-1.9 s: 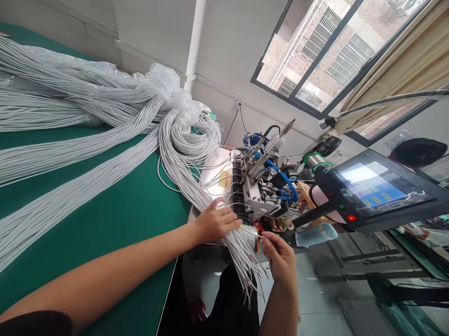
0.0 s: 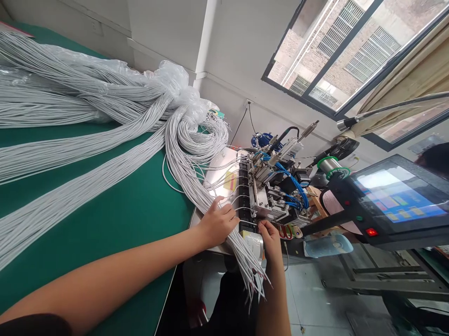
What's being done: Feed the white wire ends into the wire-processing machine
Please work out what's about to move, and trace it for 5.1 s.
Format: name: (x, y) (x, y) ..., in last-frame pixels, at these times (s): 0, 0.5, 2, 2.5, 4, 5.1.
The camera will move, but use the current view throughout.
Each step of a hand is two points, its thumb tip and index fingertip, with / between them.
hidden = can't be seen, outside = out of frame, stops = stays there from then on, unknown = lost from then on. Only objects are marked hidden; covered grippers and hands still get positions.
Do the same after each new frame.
white wire: (249, 222) (248, 224) (244, 209) (244, 209) hidden hidden
white wire: hidden hidden (263, 237) (254, 225) (244, 210) hidden
left hand: (228, 221)/(236, 220) (225, 225)/(234, 222) (239, 231)/(232, 234) (231, 222)/(236, 223) (226, 224)/(231, 220) (239, 229)/(235, 230)
right hand: (258, 223)/(260, 231) (259, 226)/(258, 232) (279, 237)/(275, 233) (265, 231)/(263, 229) (267, 233)/(265, 240) (270, 228)/(264, 227)

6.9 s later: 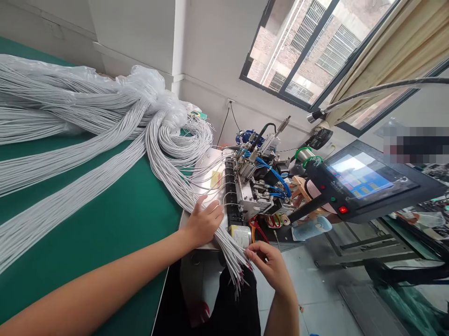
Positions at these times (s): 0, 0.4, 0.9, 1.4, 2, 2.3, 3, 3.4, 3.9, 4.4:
white wire: (238, 246) (244, 224) (242, 220) (238, 218) (237, 219) (237, 219) hidden hidden hidden hidden
white wire: hidden hidden hidden hidden hidden hidden (253, 231) (245, 225) (241, 223) (237, 216)
left hand: (216, 219)/(223, 218) (225, 223)/(233, 223) (225, 221)/(233, 220) (219, 219)/(227, 217) (216, 222)/(226, 218) (215, 222)/(225, 219) (225, 226)/(233, 225) (224, 221)/(221, 226) (222, 221)/(226, 222) (218, 218)/(225, 216)
right hand: (248, 251)/(248, 257) (255, 222)/(254, 228) (252, 214)/(250, 220) (246, 216)/(248, 224) (251, 221)/(249, 228) (260, 258)/(257, 264) (264, 232)/(260, 236) (258, 223)/(254, 222) (251, 222)/(249, 223) (246, 217)/(248, 223)

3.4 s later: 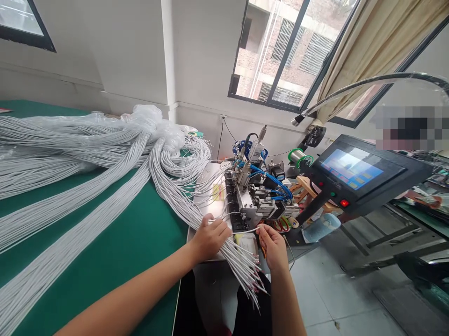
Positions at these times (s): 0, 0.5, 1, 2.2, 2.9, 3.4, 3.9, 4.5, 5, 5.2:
white wire: (247, 231) (243, 230) (240, 224) (236, 214) hidden hidden hidden hidden hidden hidden
white wire: hidden hidden hidden (246, 253) (240, 228) (242, 225) (240, 224) (242, 223) (240, 218) (240, 218)
left hand: (227, 231)/(225, 236) (225, 231)/(230, 231) (222, 228)/(228, 226) (221, 230)/(228, 224) (229, 231)/(234, 231) (225, 229)/(232, 228) (224, 229)/(230, 227) (222, 232)/(229, 227) (221, 232)/(228, 227) (222, 233)/(230, 230)
right hand: (261, 228)/(257, 227) (254, 228)/(254, 229) (250, 224)/(252, 230) (255, 250)/(256, 256) (252, 221)/(251, 228) (252, 223)/(253, 228) (250, 224)/(252, 229) (249, 223)/(252, 230) (257, 227)/(256, 234) (265, 235)/(264, 244)

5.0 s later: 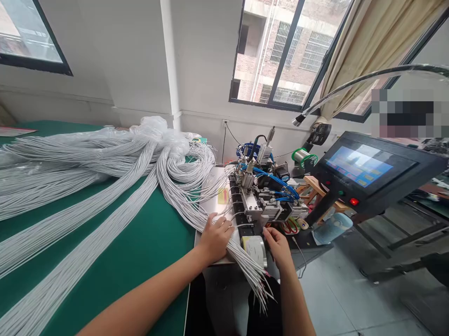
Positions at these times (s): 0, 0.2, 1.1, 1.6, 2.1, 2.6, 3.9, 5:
white wire: hidden hidden (255, 234) (251, 230) (247, 228) (247, 228) (242, 216) hidden
white wire: hidden hidden hidden hidden hidden hidden (257, 237) (247, 229)
left hand: (228, 235)/(234, 230) (228, 236)/(237, 233) (229, 235)/(243, 232) (231, 235)/(240, 232) stops
right hand: (264, 229)/(263, 236) (271, 237)/(271, 246) (266, 233)/(266, 239) (261, 224)/(260, 230) (257, 226)/(259, 233) (256, 226)/(258, 234) (269, 237)/(268, 242) (257, 226)/(259, 233)

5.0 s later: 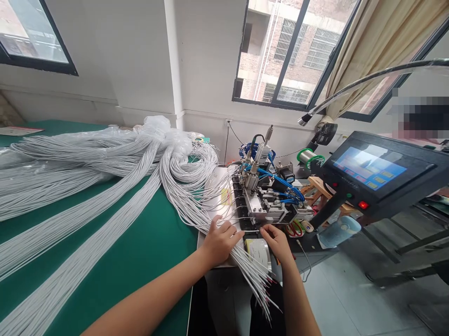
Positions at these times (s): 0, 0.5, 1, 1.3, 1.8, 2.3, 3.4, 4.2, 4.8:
white wire: (251, 231) (251, 230) (250, 231) (245, 222) hidden hidden hidden hidden hidden
white wire: hidden hidden hidden hidden (261, 266) (258, 245) (256, 235) (251, 233) (251, 232)
left hand: (233, 236)/(242, 233) (230, 237)/(240, 232) (229, 236)/(239, 232) (232, 234)/(238, 229) (235, 234)/(240, 232) (243, 242)/(246, 233) (232, 239)/(245, 235) stops
right hand: (260, 229)/(263, 236) (260, 228)/(263, 236) (261, 228)/(262, 237) (269, 236)/(269, 244) (273, 272)/(275, 279) (270, 244)/(271, 252) (265, 231)/(265, 238) (261, 230)/(262, 238) (261, 229)/(263, 238)

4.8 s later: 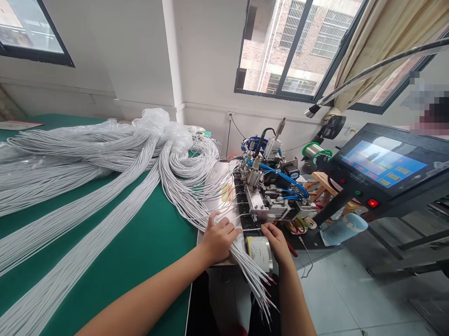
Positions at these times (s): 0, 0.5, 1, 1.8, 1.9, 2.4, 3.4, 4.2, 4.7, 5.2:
white wire: hidden hidden hidden hidden hidden (266, 270) (261, 231) (253, 228) stops
right hand: (262, 227)/(265, 235) (261, 226)/(265, 234) (261, 226)/(263, 234) (262, 226)/(263, 235) (264, 227)/(264, 236) (276, 273)/(276, 278) (270, 224)/(266, 231) (263, 228)/(263, 235) (261, 227)/(262, 234) (271, 236)/(270, 246)

